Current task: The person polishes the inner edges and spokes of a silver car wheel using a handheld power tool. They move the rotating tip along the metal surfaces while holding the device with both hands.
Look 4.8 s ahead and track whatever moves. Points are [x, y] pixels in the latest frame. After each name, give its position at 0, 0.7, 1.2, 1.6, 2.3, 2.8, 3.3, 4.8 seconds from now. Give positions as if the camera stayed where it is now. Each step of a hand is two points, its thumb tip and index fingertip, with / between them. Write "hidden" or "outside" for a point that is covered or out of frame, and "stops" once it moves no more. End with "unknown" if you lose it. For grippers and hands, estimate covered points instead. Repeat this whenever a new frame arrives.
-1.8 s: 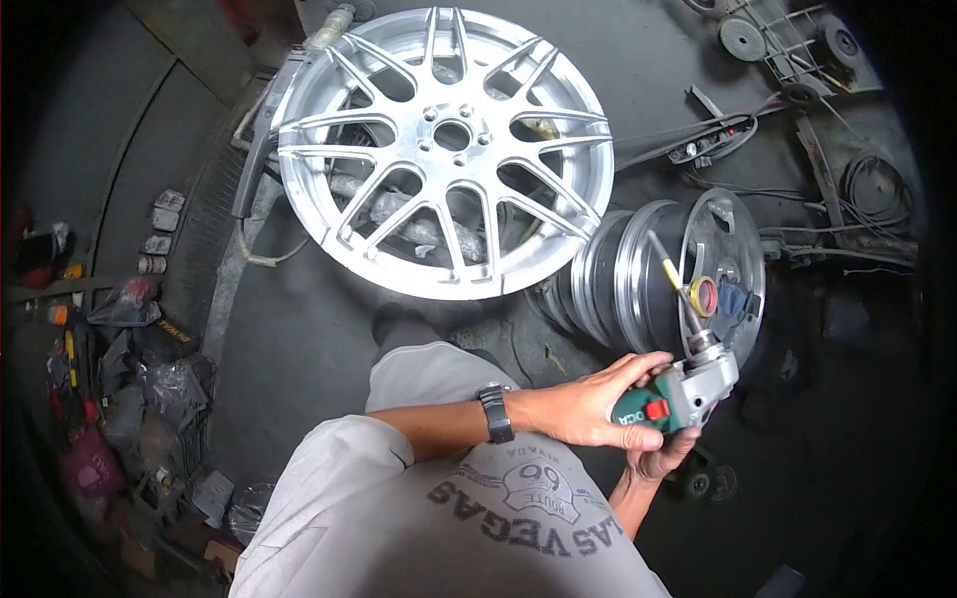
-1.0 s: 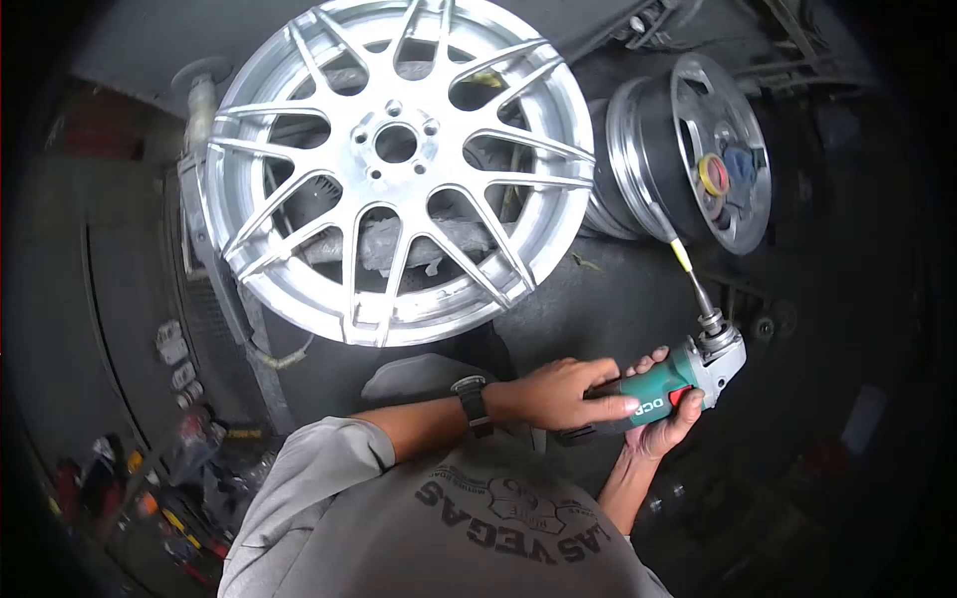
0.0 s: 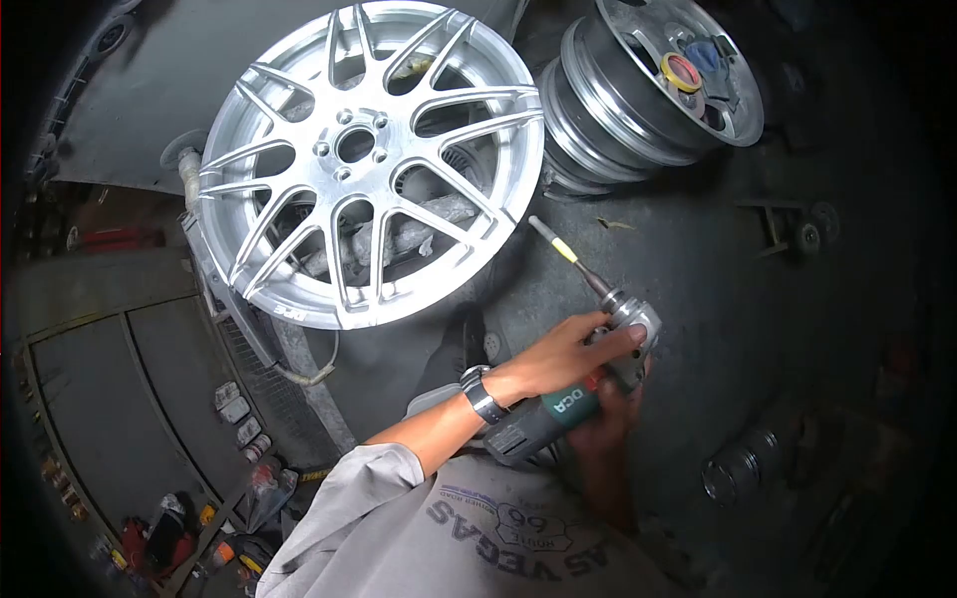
green angle grinder with polishing tip: [609, 359] [596, 333] [598, 341] [613, 321] [614, 336] [612, 321] [613, 309] [603, 323]
left hand: [638, 332]/[627, 352] [610, 301]/[600, 328] [618, 303]/[604, 320] [633, 287]/[602, 290] [629, 292]/[599, 297] [630, 282]/[600, 286] [632, 271]/[603, 283] [627, 295]/[595, 310]
right hand: [606, 385]/[625, 329] [567, 366]/[594, 324] [569, 389]/[573, 368] [612, 332]/[605, 303] [630, 360]/[616, 334] [622, 328]/[602, 309] [624, 319]/[605, 296] [577, 353]/[583, 324]

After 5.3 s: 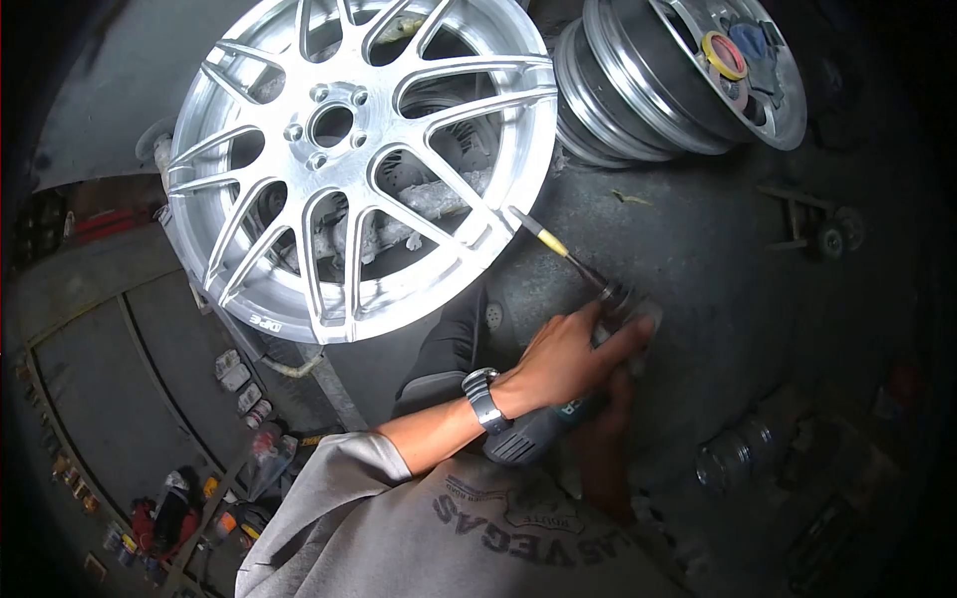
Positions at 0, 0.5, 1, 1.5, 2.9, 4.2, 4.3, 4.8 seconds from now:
left hand: [637, 329]/[603, 324] [619, 348]/[586, 334] [628, 333]/[591, 316] [625, 332]/[601, 318] [628, 334]/[598, 332] [636, 320]/[599, 315] [631, 329]/[594, 327] [638, 324]/[602, 302]
right hand: [609, 368]/[601, 331] [598, 384]/[577, 348] [607, 370]/[593, 333] [604, 374]/[593, 335] [588, 376]/[594, 330] [599, 373]/[591, 337] [595, 379]/[588, 338] [620, 364]/[606, 328]

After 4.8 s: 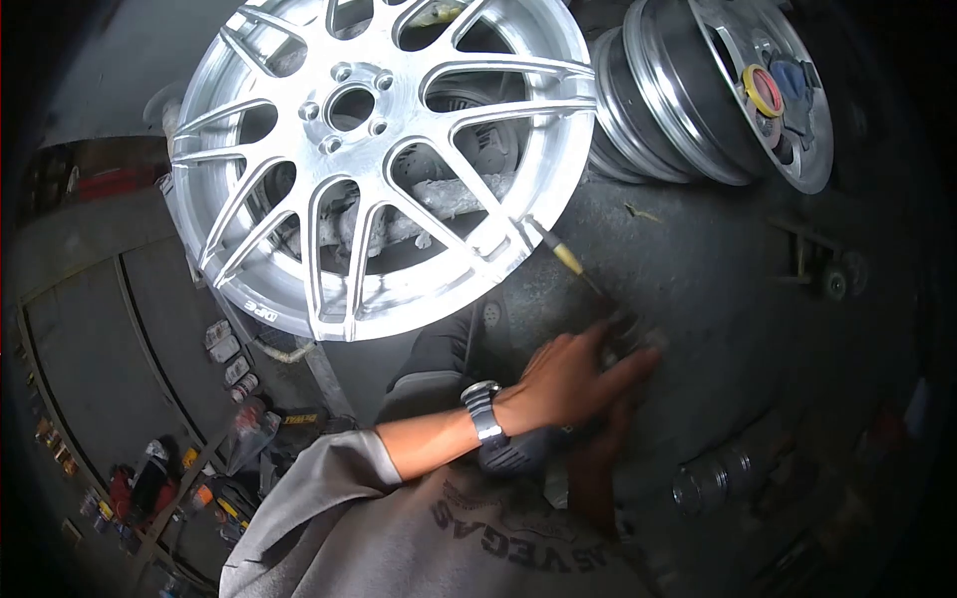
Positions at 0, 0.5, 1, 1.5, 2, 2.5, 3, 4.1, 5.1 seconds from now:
green angle grinder with polishing tip: [616, 374] [629, 357] [637, 343] [622, 360] [661, 308] [637, 345] [688, 269] [721, 214] [715, 219]
left hand: [646, 359]/[610, 328] [661, 341]/[623, 307] [673, 324]/[629, 297] [656, 349]/[618, 317] [691, 284]/[651, 265] [675, 327]/[639, 299] [720, 232]/[682, 238] [737, 183]/[703, 201] [736, 185]/[697, 191]
right hand: [619, 390]/[609, 352] [628, 381]/[624, 338] [646, 356]/[629, 324] [634, 382]/[612, 345] [670, 324]/[647, 289] [643, 367]/[629, 329] [707, 282]/[673, 254] [744, 227]/[701, 203] [725, 241]/[704, 215]

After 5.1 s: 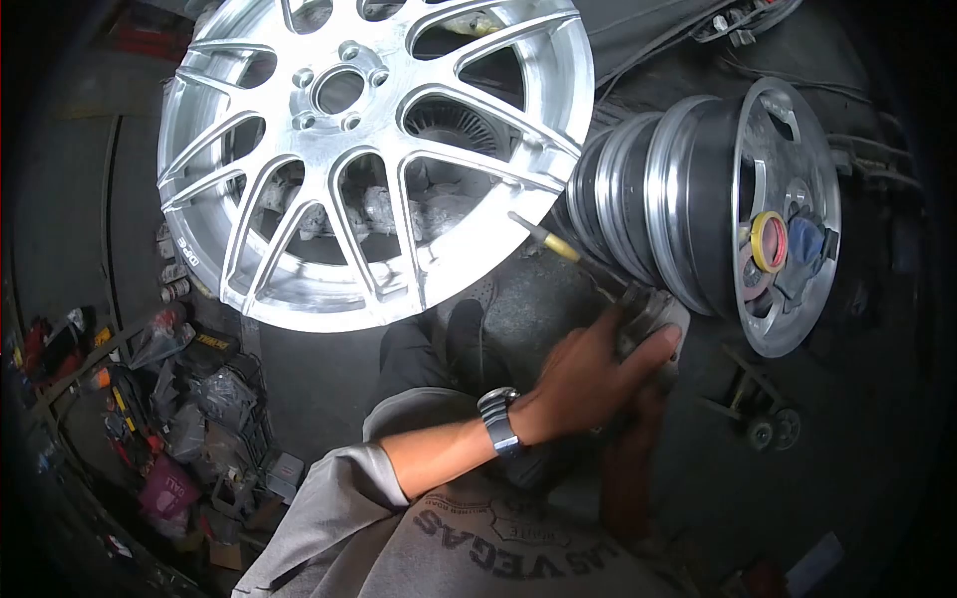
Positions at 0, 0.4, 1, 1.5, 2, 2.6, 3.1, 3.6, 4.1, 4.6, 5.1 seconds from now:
green angle grinder with polishing tip: [637, 353] [632, 350] [631, 351] [647, 342] [657, 336] [659, 335] [631, 355] stops
left hand: [668, 338]/[633, 317] [665, 340]/[621, 302] [665, 340]/[619, 298] [677, 332]/[630, 303] [687, 326]/[637, 310] [688, 318]/[643, 302] [662, 345]/[618, 305] [663, 341]/[629, 318] [663, 342]/[630, 323] [660, 338]/[634, 320] [659, 340]/[627, 313]
right hand: [637, 378]/[634, 339] [648, 374]/[638, 332] [629, 369]/[632, 333] [663, 363]/[641, 327] [666, 361]/[642, 331] [664, 363]/[646, 331] [635, 378]/[643, 348] [645, 369]/[629, 337] [641, 368]/[624, 340] [627, 376]/[634, 341] [635, 385]/[635, 332]

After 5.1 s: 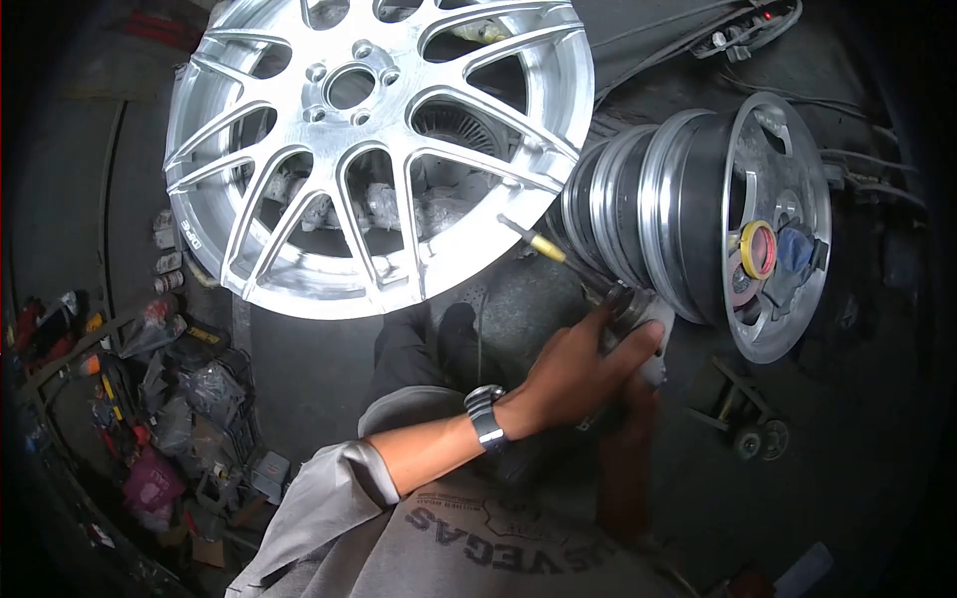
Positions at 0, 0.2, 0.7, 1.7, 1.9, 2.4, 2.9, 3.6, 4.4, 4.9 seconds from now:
green angle grinder with polishing tip: [625, 347] [613, 356] [614, 356] [617, 355] [632, 344] [629, 340] [593, 360] [617, 344] [587, 367] [610, 356]
left hand: [650, 334]/[620, 312] [644, 339]/[612, 318] [648, 342]/[606, 318] [645, 345]/[605, 327] [659, 332]/[618, 320] [663, 329]/[624, 324] [625, 348]/[598, 349] [651, 327]/[625, 341] [619, 352]/[593, 365] [641, 341]/[608, 355]
right hand: [626, 379]/[626, 331] [615, 382]/[619, 341] [612, 378]/[618, 336] [612, 382]/[615, 340] [639, 371]/[628, 320] [639, 365]/[622, 319] [583, 395]/[593, 357] [625, 370]/[626, 330] [592, 394]/[591, 351] [611, 386]/[612, 341]

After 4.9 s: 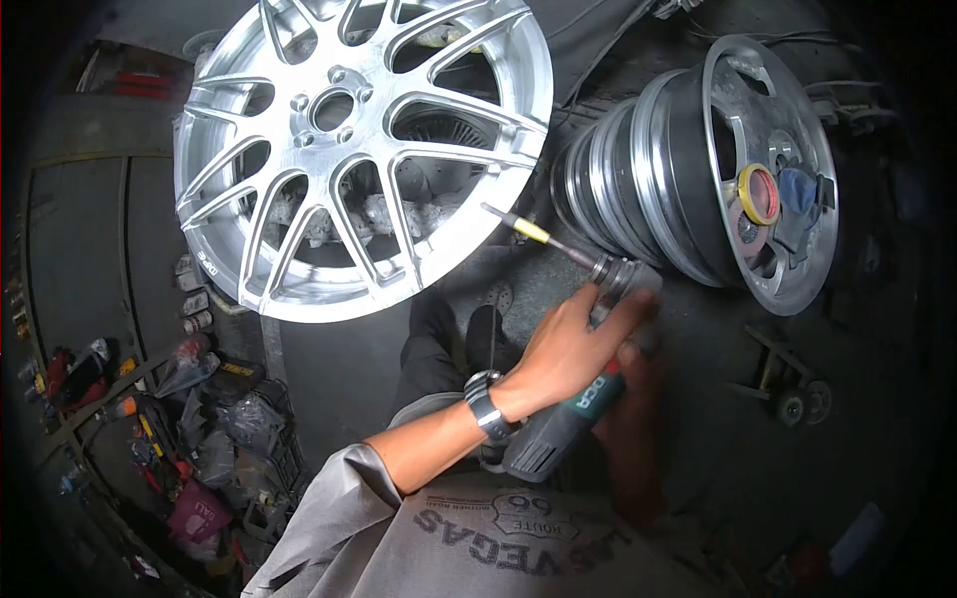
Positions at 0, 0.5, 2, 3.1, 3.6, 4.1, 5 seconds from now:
green angle grinder with polishing tip: [615, 320] [617, 317] [603, 333] [573, 356] [602, 334] [614, 322] [603, 332]
left hand: [639, 296]/[614, 321] [643, 293]/[613, 323] [623, 310]/[606, 335] [595, 335]/[579, 353] [626, 315]/[602, 333] [634, 300]/[606, 322] [627, 313]/[599, 335]
right hand: [621, 351]/[618, 307] [580, 363]/[609, 328] [615, 360]/[612, 316] [584, 381]/[578, 339] [614, 360]/[590, 323] [636, 347]/[608, 305] [621, 365]/[595, 323]

